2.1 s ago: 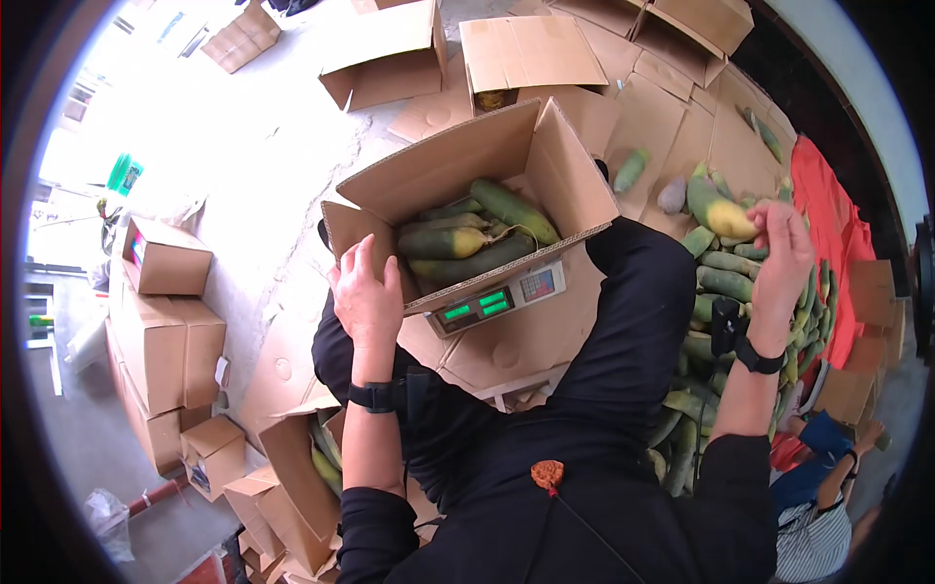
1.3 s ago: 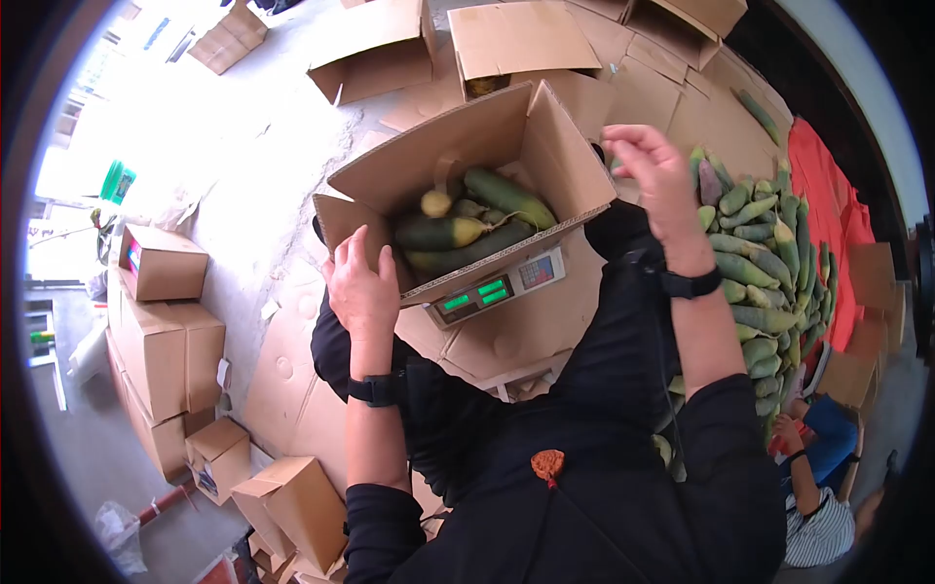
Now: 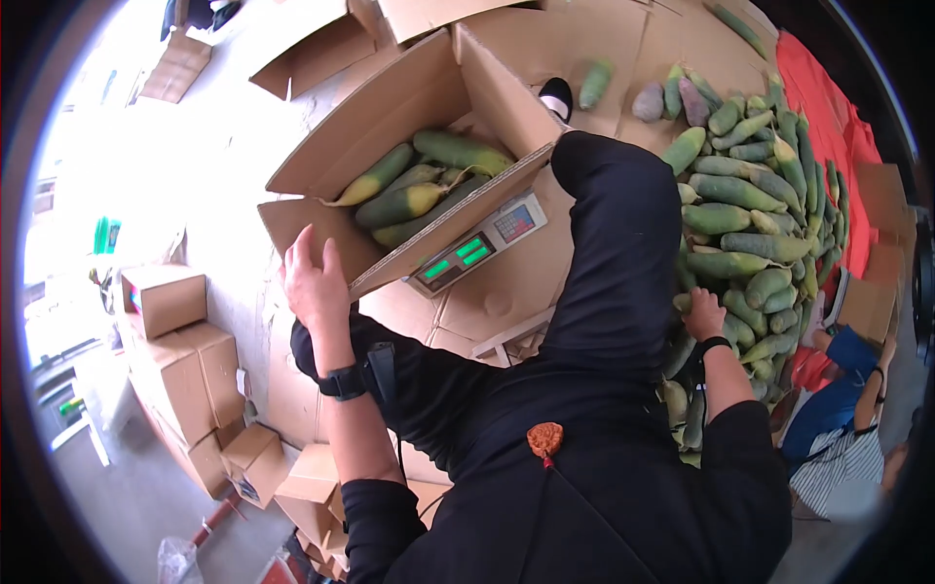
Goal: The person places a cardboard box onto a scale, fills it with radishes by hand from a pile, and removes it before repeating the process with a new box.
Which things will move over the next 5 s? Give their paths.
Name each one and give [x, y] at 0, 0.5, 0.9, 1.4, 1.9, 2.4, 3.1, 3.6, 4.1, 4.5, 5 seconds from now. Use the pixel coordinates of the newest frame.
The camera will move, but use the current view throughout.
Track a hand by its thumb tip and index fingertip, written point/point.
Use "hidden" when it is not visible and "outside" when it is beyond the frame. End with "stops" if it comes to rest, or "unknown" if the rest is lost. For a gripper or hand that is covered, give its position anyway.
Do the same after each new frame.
long green radish with pale yellow end: hidden [717, 174] [678, 38] [429, 155] [410, 140] stops
slender gray-green radish: hidden hidden hidden hidden hidden hidden hidden hidden [715, 148] [480, 24] [433, 197]
left hand: [328, 245]/[308, 230] [323, 249]/[294, 227] [308, 264]/[274, 245] [309, 264]/[276, 244] stops
right hand: [688, 317]/[693, 296] [701, 189]/[716, 159] [620, 49]/outside [379, 182]/[355, 135] [697, 112]/[693, 95] [703, 258]/[708, 253] [673, 345]/[682, 348] [667, 338]/[685, 336] [703, 191]/[722, 169] [473, 93]/[467, 28] [416, 297]/[401, 270]

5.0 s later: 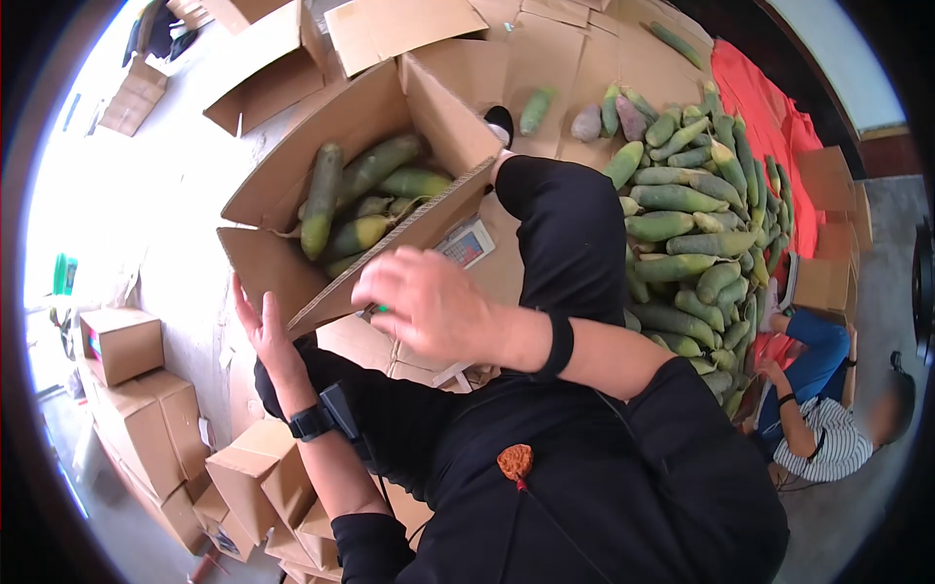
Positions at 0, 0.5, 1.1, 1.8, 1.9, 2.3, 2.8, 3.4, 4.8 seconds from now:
short green radish with yellow end: hidden hidden hidden hidden hidden hidden hidden [564, 263] [625, 196]
right hand: [379, 319]/[363, 293] [403, 376]/[391, 369] [469, 341]/[457, 326] [496, 326]/[490, 311] [492, 335]/[484, 317] [585, 255]/[577, 237] [649, 197]/[644, 189] [579, 287]/[586, 282] [643, 192]/[644, 182]

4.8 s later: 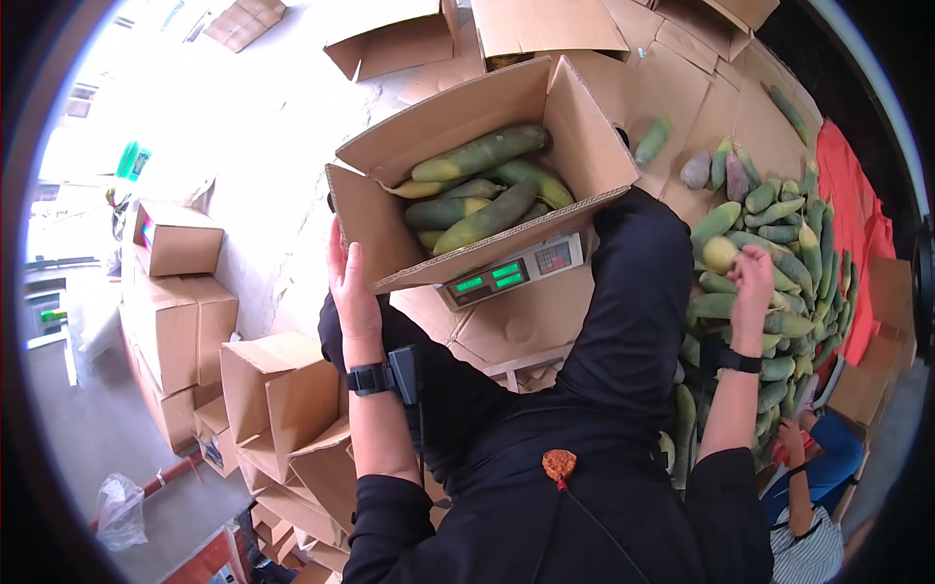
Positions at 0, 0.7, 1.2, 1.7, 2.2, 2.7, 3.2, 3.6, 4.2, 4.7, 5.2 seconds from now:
short green radish with yellow end: [717, 254] [459, 195] [430, 207] stops
plump grayish-green radish: hidden hidden hidden hidden hidden hidden hidden hidden [682, 109] [531, 173] [532, 179]
right hand: [739, 258]/[742, 249] [493, 168]/[486, 146] [710, 176]/[701, 160] [675, 279]/[673, 273] [641, 295]/[636, 295] [612, 257]/[616, 252] [605, 253]/[601, 252] [638, 313]/[634, 310] [698, 171]/[705, 128] [561, 166]/[539, 126] [710, 161]/[708, 144]

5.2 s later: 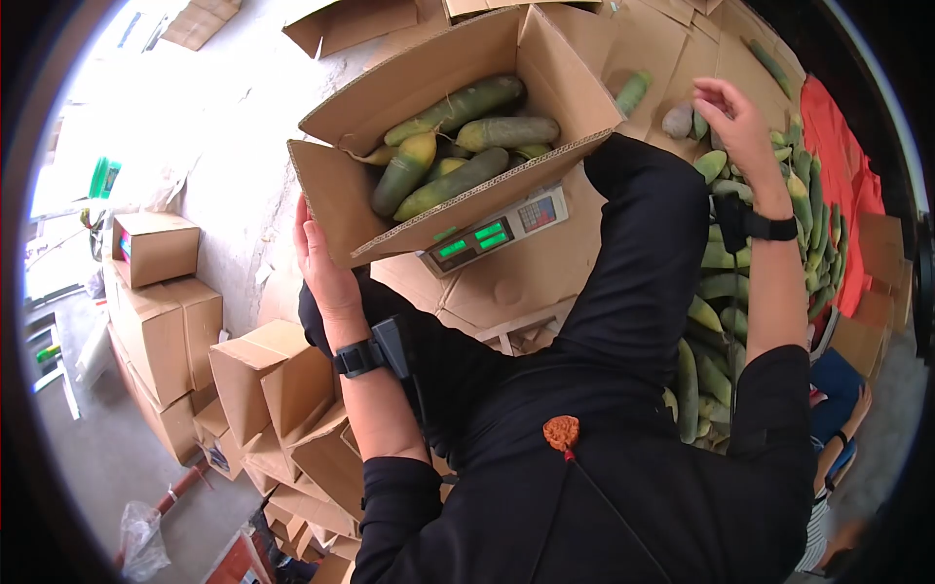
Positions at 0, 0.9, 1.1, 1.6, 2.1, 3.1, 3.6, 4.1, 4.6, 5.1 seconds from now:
smooth light green radish: hidden [762, 357] [762, 357] [762, 357] [747, 364] [740, 286] [696, 48] [461, 141] [440, 159] [440, 159]
right hand: [698, 103]/[695, 87] [687, 287]/[686, 286] [645, 314]/[644, 317] [705, 338]/[707, 336] [682, 361]/[693, 351] [711, 295]/[728, 283] [677, 72]/[688, 9] [427, 175]/[398, 137] [601, 54]/[594, 43] [599, 59]/[596, 50]

